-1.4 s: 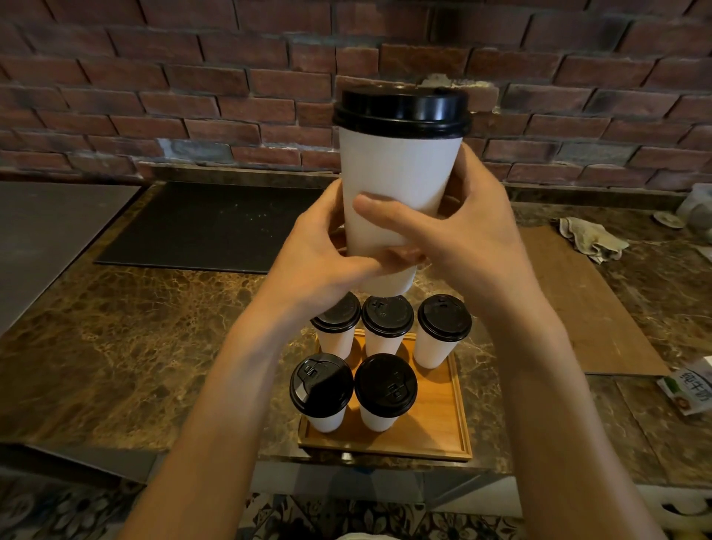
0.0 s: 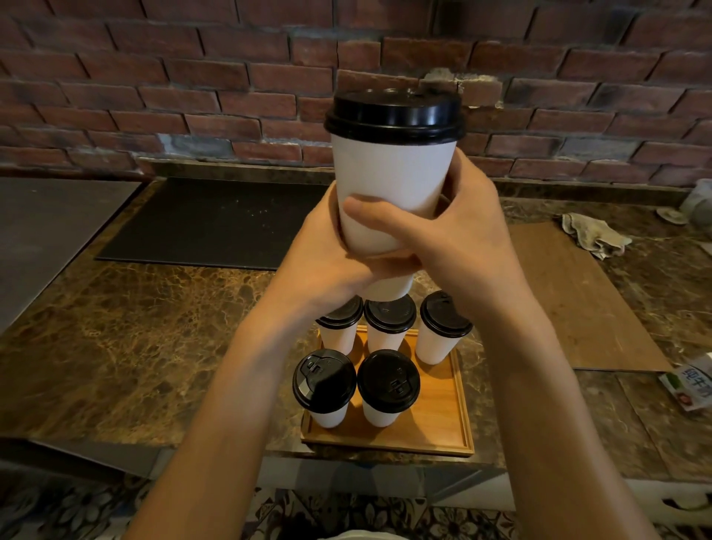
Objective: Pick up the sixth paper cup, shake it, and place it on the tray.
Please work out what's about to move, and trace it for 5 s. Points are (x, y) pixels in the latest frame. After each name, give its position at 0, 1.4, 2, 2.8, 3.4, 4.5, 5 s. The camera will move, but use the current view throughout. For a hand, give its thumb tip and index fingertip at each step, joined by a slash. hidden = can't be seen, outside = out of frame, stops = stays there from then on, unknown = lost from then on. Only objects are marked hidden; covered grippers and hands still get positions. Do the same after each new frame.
white paper cup with black lid: (392, 187) (399, 192) (400, 192) (396, 190) (397, 188) (394, 199) (412, 190)
left hand: (408, 265)/(386, 185) (430, 261)/(394, 173) (422, 283)/(404, 186) (414, 264)/(388, 174) (415, 270)/(396, 182) (421, 260)/(382, 176) (421, 265)/(390, 173)
right hand: (350, 205)/(398, 140) (351, 197)/(419, 137) (381, 206)/(394, 147) (356, 202)/(402, 141) (366, 203)/(395, 140) (356, 203)/(404, 150) (379, 202)/(418, 146)

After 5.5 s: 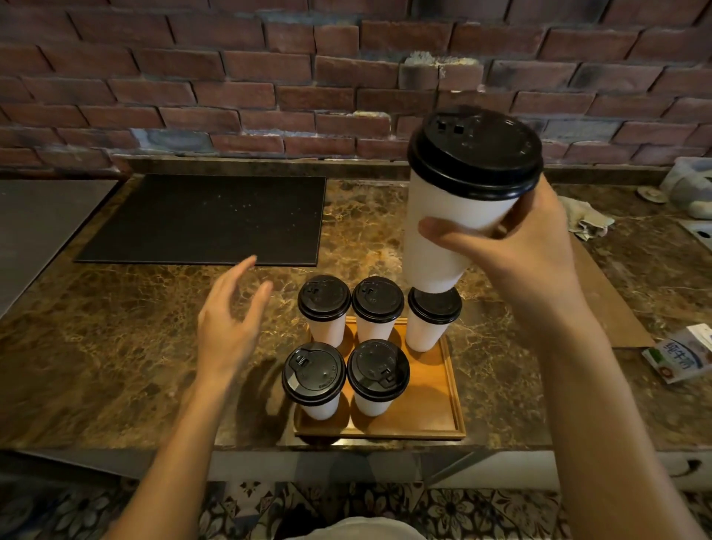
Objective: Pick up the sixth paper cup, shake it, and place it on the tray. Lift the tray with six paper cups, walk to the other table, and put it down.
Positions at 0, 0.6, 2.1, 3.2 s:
white paper cup with black lid: (462, 198) (482, 268) (445, 377) (435, 443)
wooden tray: (379, 380) (379, 380) (379, 378) (351, 436)
white paper cup with black lid: (316, 382) (316, 382) (318, 380) (276, 443)
white paper cup with black lid: (377, 379) (377, 379) (378, 377) (348, 442)
white paper cup with black lid: (325, 310) (325, 310) (332, 309) (290, 361)
white paper cup with black lid: (376, 311) (376, 311) (379, 310) (351, 364)
white paper cup with black lid: (431, 315) (431, 315) (432, 313) (412, 369)
left hand: (270, 292)/(253, 262) (278, 391)/(258, 362) (293, 411)/(287, 406) (270, 480)/(265, 456)
right hand: (425, 227)/(472, 148) (445, 299)/(496, 239) (451, 418)/(462, 403) (437, 492)/(448, 478)

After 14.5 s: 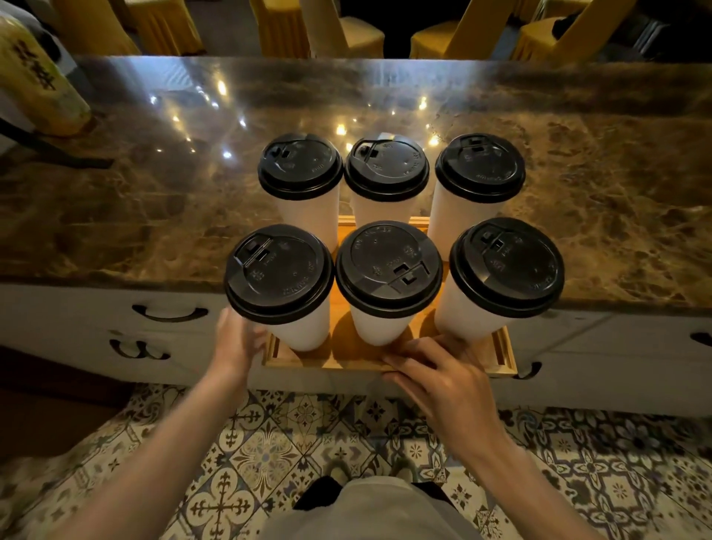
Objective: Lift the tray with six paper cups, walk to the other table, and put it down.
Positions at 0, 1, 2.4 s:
white paper cup with black lid: (496, 284) (478, 234) (454, 144)
wooden tray: (387, 295) (384, 257) (380, 174)
white paper cup with black lid: (286, 289) (293, 241) (307, 152)
white paper cup with black lid: (387, 284) (382, 237) (378, 151)
white paper cup with black lid: (305, 189) (307, 156) (319, 80)
white paper cup with black lid: (385, 187) (381, 155) (378, 81)
white paper cup with black lid: (473, 189) (459, 153) (443, 78)
left hand: (249, 303)/(252, 286) (362, 322)/(365, 310) (364, 218)/(365, 215)
right hand: (391, 372)/(390, 358) (402, 322)/(405, 306) (389, 218)/(388, 214)

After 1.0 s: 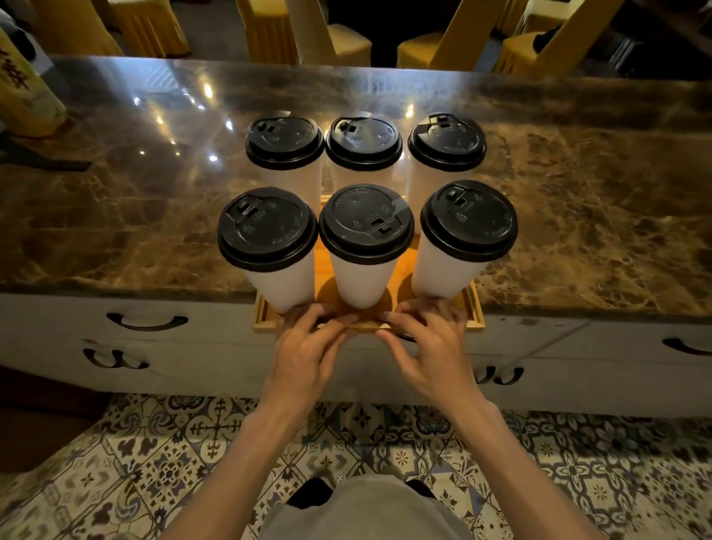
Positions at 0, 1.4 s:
white paper cup with black lid: (459, 243) (437, 153)
wooden tray: (367, 265) (364, 181)
white paper cup with black lid: (275, 248) (290, 158)
white paper cup with black lid: (365, 245) (362, 158)
white paper cup with black lid: (289, 163) (302, 87)
white paper cup with black lid: (364, 163) (362, 89)
white paper cup with black lid: (441, 163) (425, 88)
left hand: (345, 331)/(348, 318) (348, 225)/(349, 222)
right hand: (385, 330)/(388, 314) (373, 226)/(372, 221)

